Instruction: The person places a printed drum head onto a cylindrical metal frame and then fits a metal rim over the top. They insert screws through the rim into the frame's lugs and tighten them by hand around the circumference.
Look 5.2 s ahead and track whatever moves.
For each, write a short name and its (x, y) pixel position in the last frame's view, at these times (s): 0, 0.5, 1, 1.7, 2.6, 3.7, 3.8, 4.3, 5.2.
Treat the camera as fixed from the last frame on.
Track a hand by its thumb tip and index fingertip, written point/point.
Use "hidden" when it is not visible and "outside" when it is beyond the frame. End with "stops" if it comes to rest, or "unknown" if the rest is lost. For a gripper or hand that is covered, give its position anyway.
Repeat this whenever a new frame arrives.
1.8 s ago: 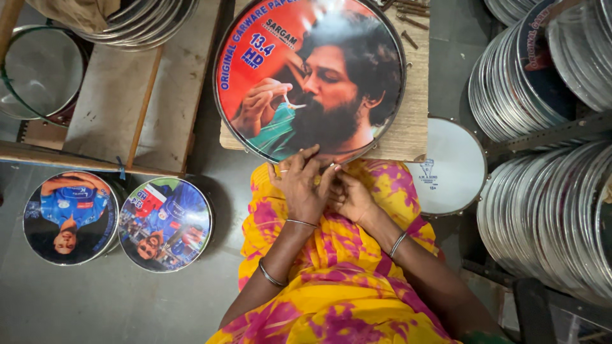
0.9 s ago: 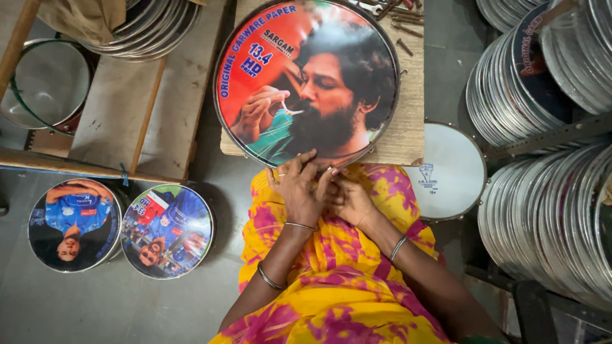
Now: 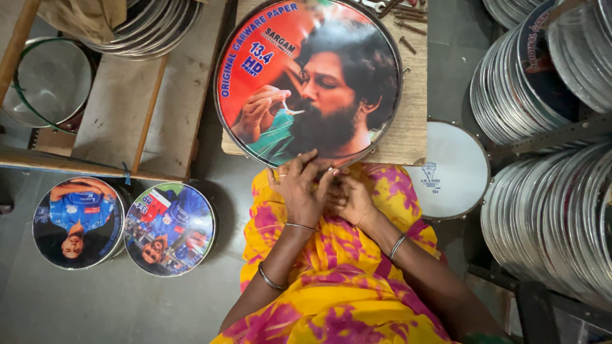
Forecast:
metal hook bolt: (334, 171) (333, 171) (334, 171) (334, 173) (227, 19) stops
left hand: (333, 173)/(327, 167) (334, 173)/(327, 167) (334, 173)/(326, 166) (334, 174)/(327, 167) (271, 149)/(274, 144) (366, 151)/(378, 114) (353, 164)/(370, 126) (341, 164)/(349, 132) (342, 154)/(351, 123)
right hand: (343, 175)/(336, 178) (340, 172)/(336, 178) (341, 174)/(332, 179) (343, 176)/(333, 177) (368, 171)/(361, 170) (383, 160)/(378, 158) (386, 157)/(380, 154) (363, 159)/(359, 146) (387, 100)/(388, 92)

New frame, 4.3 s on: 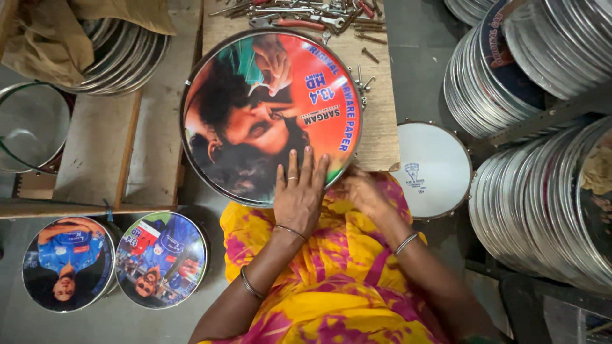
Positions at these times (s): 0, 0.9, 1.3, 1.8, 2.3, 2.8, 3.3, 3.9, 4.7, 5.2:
drum with red printed portrait head: (273, 118) (268, 108) (270, 110) (264, 110) (256, 113) (256, 105) (254, 108) (253, 108) (258, 99) (260, 95)
metal hook bolt: hidden hidden hidden hidden (370, 109) (350, 162) (329, 163) (330, 161) (312, 171) hidden
left hand: (317, 186)/(321, 154) (317, 177)/(322, 145) (316, 176)/(324, 147) (295, 193)/(304, 160) (311, 183)/(315, 163) (306, 185)/(314, 162) (308, 184)/(315, 161) (329, 170)/(323, 161) (317, 171)/(308, 166) (331, 163)/(323, 150)
right hand: (343, 176)/(338, 163) (362, 115)/(362, 107) (363, 118)/(364, 108) (366, 121)/(370, 115) (371, 118)/(374, 115) (349, 166)/(348, 165) (332, 168)/(333, 162) (337, 170)/(334, 165) (361, 126)/(368, 122) (368, 126)/(373, 124)

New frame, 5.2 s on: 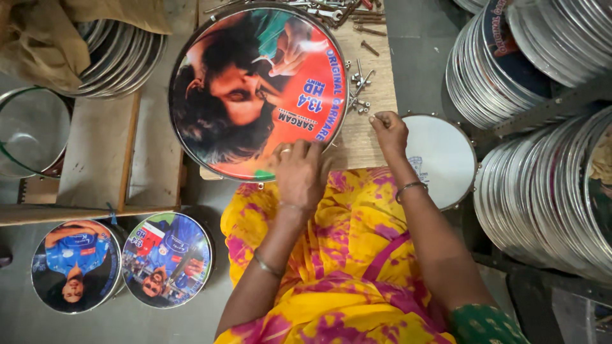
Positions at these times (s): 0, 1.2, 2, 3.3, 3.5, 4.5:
metal hook bolt: hidden (302, 165) (298, 178) stops
small metal nut: (373, 118) (335, 172) hidden hidden hidden hidden
left hand: (333, 159)/(324, 146) (304, 174)/(297, 163) (307, 171)/(299, 169) stops
right hand: (371, 119)/(376, 117) (342, 167)/(338, 163) (320, 177)/(317, 173) (319, 175)/(309, 175) stops

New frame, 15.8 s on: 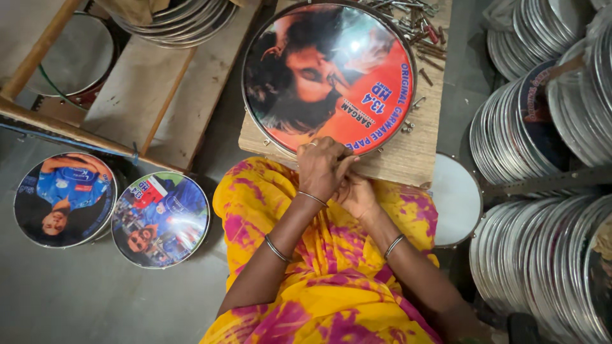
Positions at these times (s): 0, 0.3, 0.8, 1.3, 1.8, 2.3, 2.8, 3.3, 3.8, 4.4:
left hand: (356, 159)/(348, 156) (357, 161)/(348, 157) (234, 191)/(223, 179) (236, 295)/(228, 295) (248, 217)/(241, 215) (275, 164)/(268, 163) (275, 164)/(268, 164) (279, 172)/(272, 172) (281, 167)/(275, 166) (255, 207)/(249, 204)
right hand: (349, 165)/(341, 168) (349, 165)/(341, 165) (428, 172)/(419, 168) (428, 247)/(435, 244) (404, 245)/(409, 244) (396, 226)/(399, 225) (389, 204)/(391, 204) (375, 188)/(376, 189) (387, 182)/(388, 182) (393, 215)/(393, 214)

